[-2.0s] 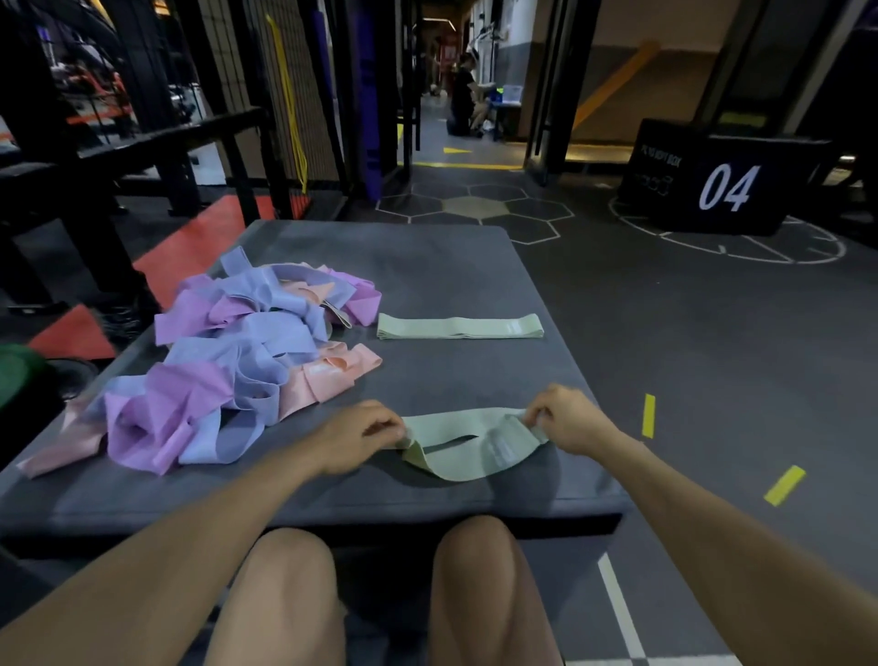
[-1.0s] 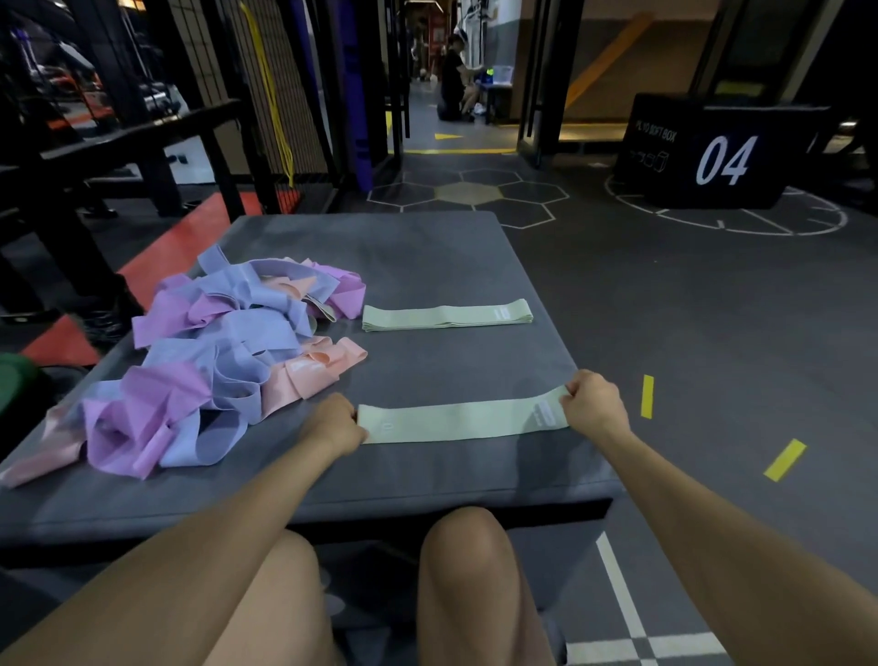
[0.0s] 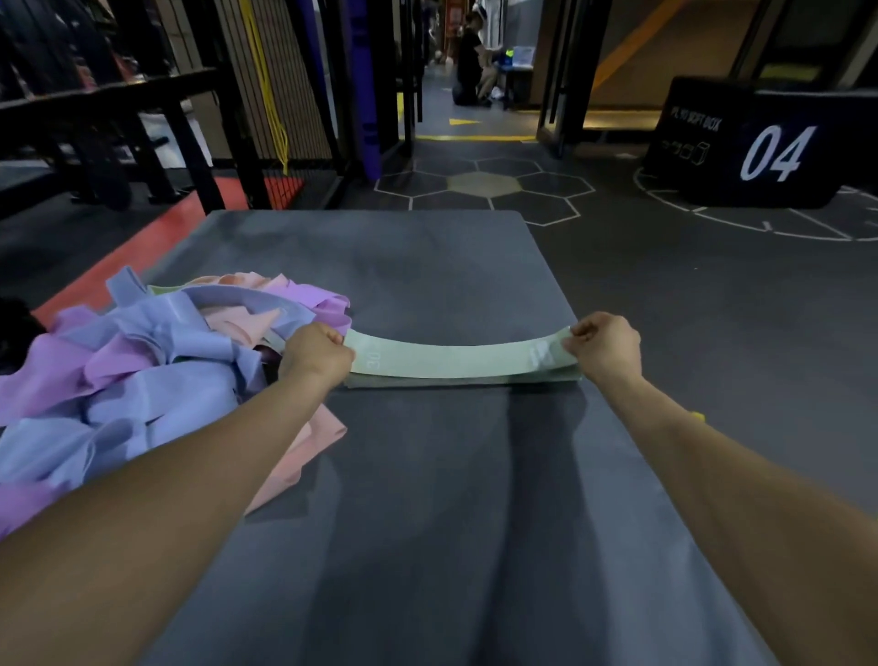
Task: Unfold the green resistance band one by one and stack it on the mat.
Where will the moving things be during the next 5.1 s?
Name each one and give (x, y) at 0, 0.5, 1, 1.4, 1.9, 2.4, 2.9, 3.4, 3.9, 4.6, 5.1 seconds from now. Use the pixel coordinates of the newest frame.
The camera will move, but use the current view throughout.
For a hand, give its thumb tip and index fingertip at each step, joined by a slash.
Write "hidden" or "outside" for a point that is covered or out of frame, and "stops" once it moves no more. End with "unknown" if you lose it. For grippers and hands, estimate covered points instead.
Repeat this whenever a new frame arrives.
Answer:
green resistance band: hidden hidden hidden hidden (288, 357) (229, 343) (141, 321) (94, 267) (158, 378) (290, 391) (356, 442)
bunch of blue resistance bands: (151, 378) (151, 378) (151, 378) (151, 378) (151, 378) (187, 419) (90, 444) outside stops
left hand: (342, 352)/(339, 356) (351, 361)/(346, 363) (374, 389)/(368, 329) (374, 390)/(372, 349) (271, 348)/(283, 321) (173, 359)/(194, 329) (102, 309)/(108, 277) (69, 249)/(59, 223) (191, 264)/(171, 285) (336, 435)/(340, 402) (260, 481)/(241, 484)
right hand: (570, 338)/(575, 334) (571, 345)/(571, 338) (500, 391)/(503, 334) (511, 386)/(509, 348) (375, 344)/(377, 322) (291, 340)/(291, 346) (177, 265)/(174, 282) (64, 78)/(38, 81) (251, 159)/(240, 176) (450, 220)/(478, 223) (551, 310)/(570, 312)

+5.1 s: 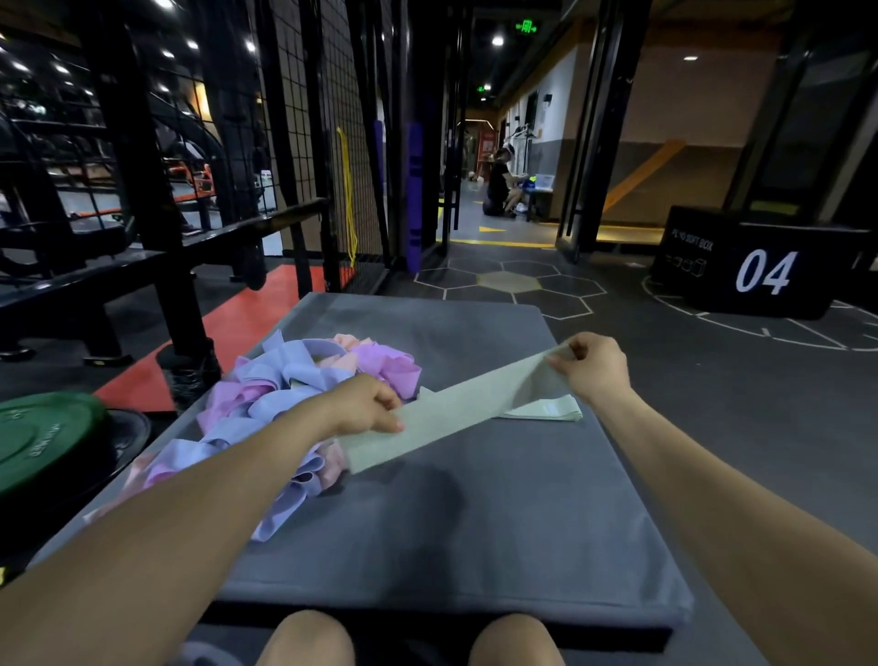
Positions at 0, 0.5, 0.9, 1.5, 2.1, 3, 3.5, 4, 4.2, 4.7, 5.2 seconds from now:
green resistance band: (453, 409) (500, 453) (503, 513) (494, 511) (505, 438) (498, 375) (499, 388) (498, 398) (493, 396) (490, 396) (484, 393)
left hand: (401, 428)/(394, 427) (405, 442)/(412, 441) (404, 513)/(408, 509) (384, 495)/(390, 479) (516, 370)/(513, 362) (410, 355)/(411, 350) (426, 382)/(425, 385) (421, 399)/(420, 395) (437, 404)/(432, 369) (424, 420)/(428, 396) (427, 417)/(429, 378)
right hand: (551, 356)/(561, 359) (591, 457)/(589, 454) (615, 527)/(595, 534) (597, 511)/(600, 515) (536, 361)/(544, 345) (597, 416)/(590, 413) (577, 395)/(577, 390) (577, 403)/(578, 396) (531, 402)/(536, 379) (499, 422)/(497, 392) (496, 420)/(495, 391)

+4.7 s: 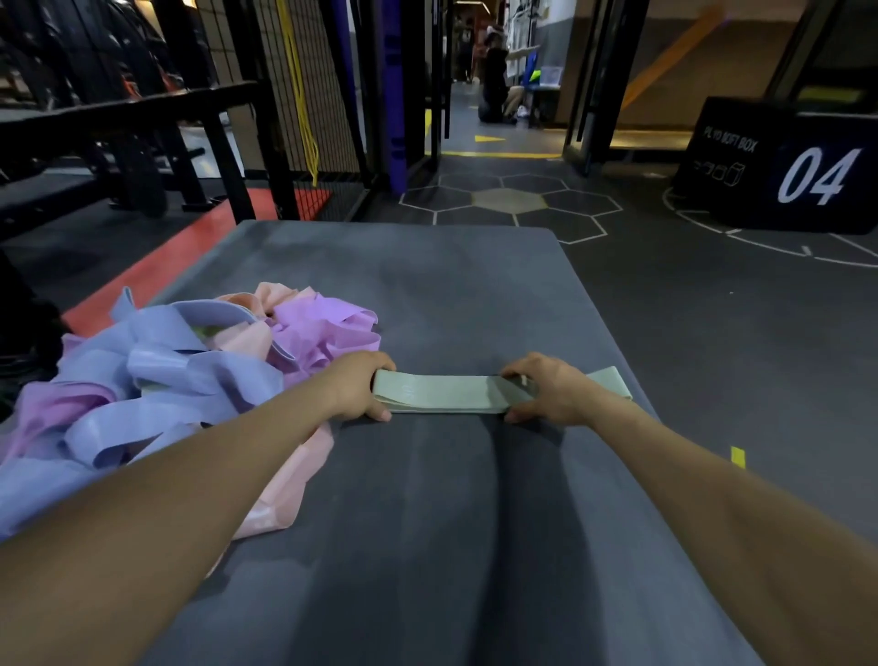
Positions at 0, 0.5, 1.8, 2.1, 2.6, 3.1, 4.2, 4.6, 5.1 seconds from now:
green resistance band: hidden hidden hidden hidden (167, 390) (136, 306) outside outside (53, 400)
left hand: (386, 417)/(393, 376) (391, 414)/(394, 349) (99, 384)/(108, 366) (160, 389)/(136, 384) (157, 395)/(124, 419) (91, 285)/(78, 294) outside outside outside
right hand: (502, 417)/(499, 367) (498, 415)/(496, 365) (184, 368)/(190, 337) (179, 375)/(196, 357) (190, 375)/(188, 380) (190, 307)/(189, 315) outside outside unknown

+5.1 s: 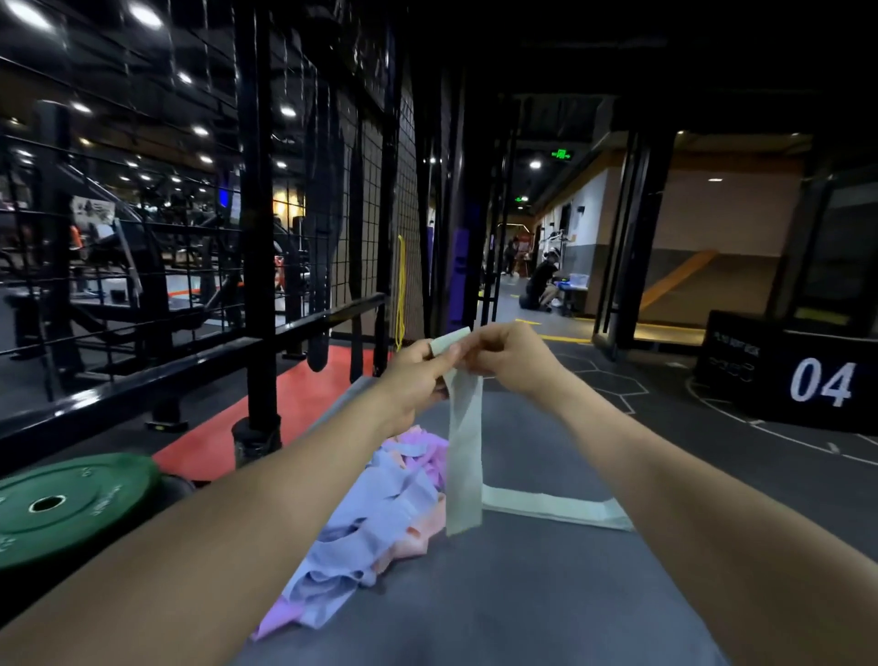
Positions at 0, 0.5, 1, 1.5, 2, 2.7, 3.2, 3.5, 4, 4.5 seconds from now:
green resistance band: (465, 433) (522, 492) (481, 469) (566, 616) (638, 651) (614, 560) (578, 467) (569, 472) (565, 465) (549, 468)
left hand: (459, 346)/(462, 348) (497, 378)/(512, 374) (476, 405)/(478, 394) (597, 585)/(597, 575) (469, 596)/(484, 580) (468, 514)/(455, 506) (472, 469)/(461, 470) (472, 480)/(464, 485) (484, 503)/(480, 462) (471, 510)/(479, 481)
right hand: (467, 362)/(454, 360) (507, 385)/(514, 377) (493, 402)/(499, 399) (621, 557)/(612, 560) (675, 645)/(666, 651) (662, 569)/(664, 565) (627, 496)/(629, 492) (622, 503)/(625, 500) (564, 513)/(565, 474) (569, 524)/(568, 494)

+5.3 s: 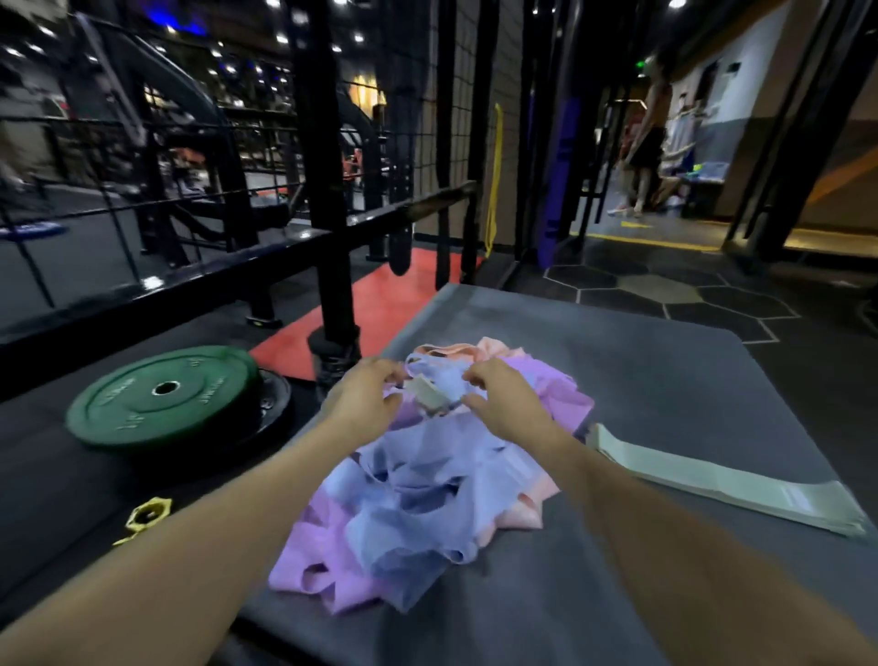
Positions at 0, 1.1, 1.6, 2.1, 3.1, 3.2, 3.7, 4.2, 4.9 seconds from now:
green resistance band: (428, 394) (492, 313) (619, 362) (675, 451) (639, 455) (639, 456) (705, 463) (698, 473) (704, 475)
left hand: (391, 393)/(399, 375) (470, 344)/(462, 311) (637, 260)/(621, 223) (710, 285)/(720, 287) (522, 383)/(534, 374) (521, 384)/(535, 369) (577, 414)/(578, 418) (582, 426)/(586, 431) (592, 434)/(599, 438)
right hand: (468, 397)/(470, 387) (542, 279)/(532, 286) (715, 200)/(706, 194) (725, 307)/(769, 296) (809, 537)/(791, 536) (810, 525)/(802, 534) (862, 475)/(865, 470) (847, 486)/(845, 482) (862, 484)/(847, 479)

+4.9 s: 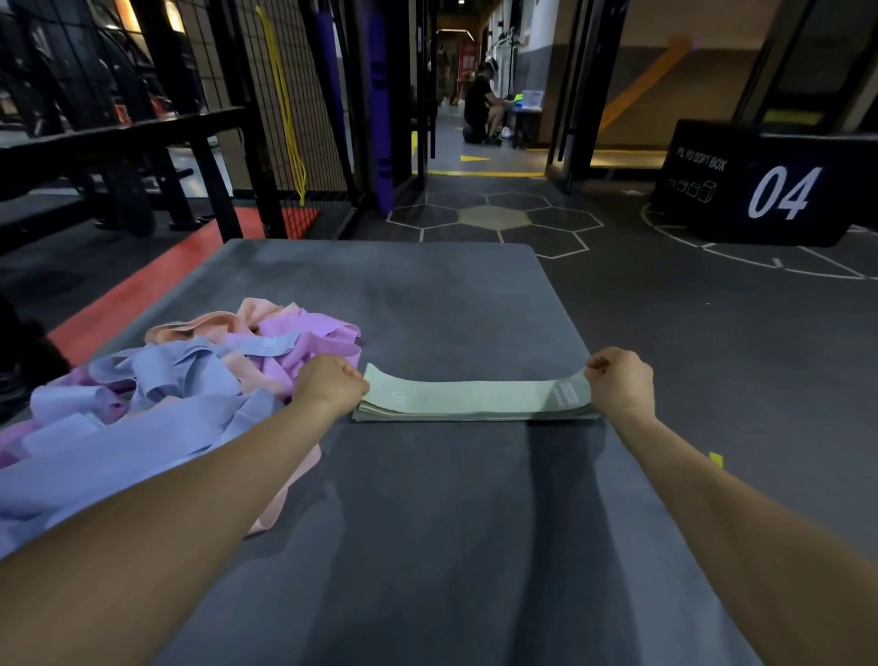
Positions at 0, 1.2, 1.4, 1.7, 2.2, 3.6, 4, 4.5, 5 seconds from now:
bunch of blue resistance bands: (144, 426) (144, 426) (144, 426) (144, 426) (144, 426) (144, 426) (186, 445) (154, 342) (211, 331)
left hand: (359, 386)/(360, 390) (393, 421)/(393, 356) (446, 400)/(454, 361) (466, 408)/(475, 388) (430, 399)/(439, 376) outside outside outside (144, 512)/(111, 470)
right hand: (600, 368)/(592, 365) (451, 429)/(445, 367) (505, 428)/(498, 365) (561, 424)/(556, 382) (503, 398)/(497, 350) outside (85, 431)/(29, 430) (123, 258)/(92, 236) (213, 251)/(213, 221)

